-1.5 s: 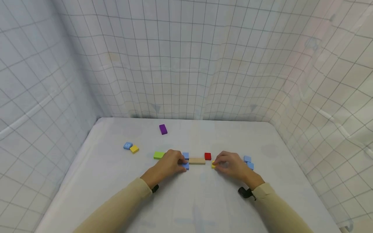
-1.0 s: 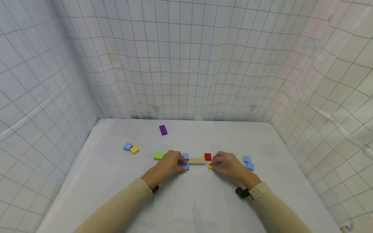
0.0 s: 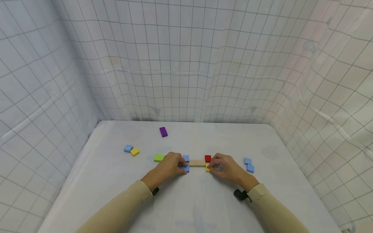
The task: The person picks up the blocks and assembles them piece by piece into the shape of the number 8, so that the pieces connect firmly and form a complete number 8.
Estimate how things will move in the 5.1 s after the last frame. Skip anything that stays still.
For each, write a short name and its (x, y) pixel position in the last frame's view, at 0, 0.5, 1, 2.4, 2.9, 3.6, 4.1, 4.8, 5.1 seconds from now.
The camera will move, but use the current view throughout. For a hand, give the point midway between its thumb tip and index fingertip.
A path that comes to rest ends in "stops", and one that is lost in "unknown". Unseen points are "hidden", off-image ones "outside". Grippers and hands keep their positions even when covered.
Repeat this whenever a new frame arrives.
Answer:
light blue square block: (251, 168) (251, 168) (251, 168) (251, 168) (251, 168) (250, 168) (249, 169) (244, 170) (240, 171)
right hand: (203, 171) (203, 171) (204, 171) (231, 169) (243, 170) (243, 171) (243, 171) (239, 172) (234, 173)

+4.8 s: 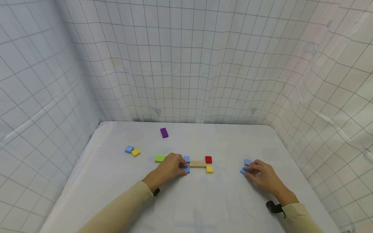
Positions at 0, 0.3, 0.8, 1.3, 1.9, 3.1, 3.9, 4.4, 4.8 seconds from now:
light blue square block: (244, 171) (240, 172) (231, 175) (221, 179) (212, 179) stops
left hand: (182, 170) (181, 170) (181, 170) (182, 170) (181, 169) (182, 169) (181, 170) (173, 160) (157, 154)
right hand: (239, 173) (235, 173) (225, 176) (216, 180) (208, 182) (205, 180) stops

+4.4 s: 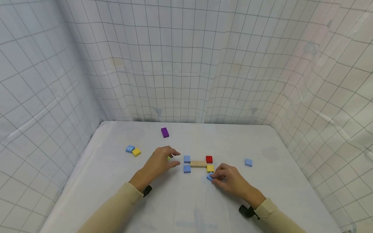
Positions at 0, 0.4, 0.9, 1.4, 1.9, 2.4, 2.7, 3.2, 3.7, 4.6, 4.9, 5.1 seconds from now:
yellow square block: (136, 152) (136, 152) (136, 152) (137, 153) (140, 156) (146, 163) (152, 166) (160, 170) (171, 174) (186, 178) stops
left hand: (174, 160) (158, 154) (137, 153) (132, 156) (134, 161) (141, 167) (146, 170) (155, 174) (164, 178) (180, 182) stops

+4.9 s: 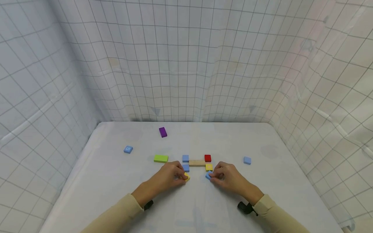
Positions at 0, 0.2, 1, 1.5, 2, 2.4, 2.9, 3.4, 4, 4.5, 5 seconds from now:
lime green rectangular block: (161, 159) (161, 159) (161, 159) (161, 159) (161, 159) (161, 159) (161, 159) (161, 159) (163, 164) (169, 174) (174, 182)
left hand: (179, 181) (180, 181) (180, 180) (180, 179) (181, 179) (179, 175) (161, 160) (153, 160) (155, 165) (160, 176) (165, 183)

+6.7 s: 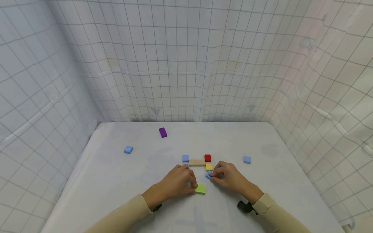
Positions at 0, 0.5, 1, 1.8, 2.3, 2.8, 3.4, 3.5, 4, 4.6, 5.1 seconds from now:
lime green rectangular block: (199, 188) (200, 183) (199, 179) stops
left hand: (189, 190) (191, 185) (191, 181) (190, 180) (190, 180) (190, 178) (179, 178) (179, 178) (179, 178) (178, 172) (177, 167)
right hand: (205, 179) (204, 179) (204, 179) (204, 179) (204, 178) (204, 177) (205, 177) (205, 177) (205, 177) (205, 176) (204, 170)

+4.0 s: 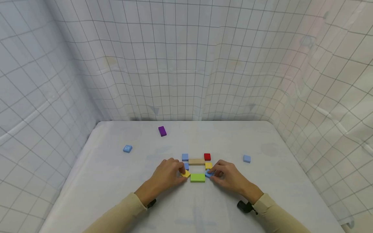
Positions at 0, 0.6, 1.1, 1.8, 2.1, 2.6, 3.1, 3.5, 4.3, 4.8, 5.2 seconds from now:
light blue square block: (247, 159) (247, 159) (247, 159) (247, 159) (247, 159) (247, 159) (247, 159) (245, 158) (230, 155) (220, 151) (213, 149)
left hand: (179, 178) (178, 172) (176, 167) (178, 167) (176, 160) (177, 155) stops
right hand: (204, 177) (204, 176) (204, 170) (204, 170) (207, 168) (234, 158) (238, 160) (238, 159) (224, 154) (214, 150) (207, 147)

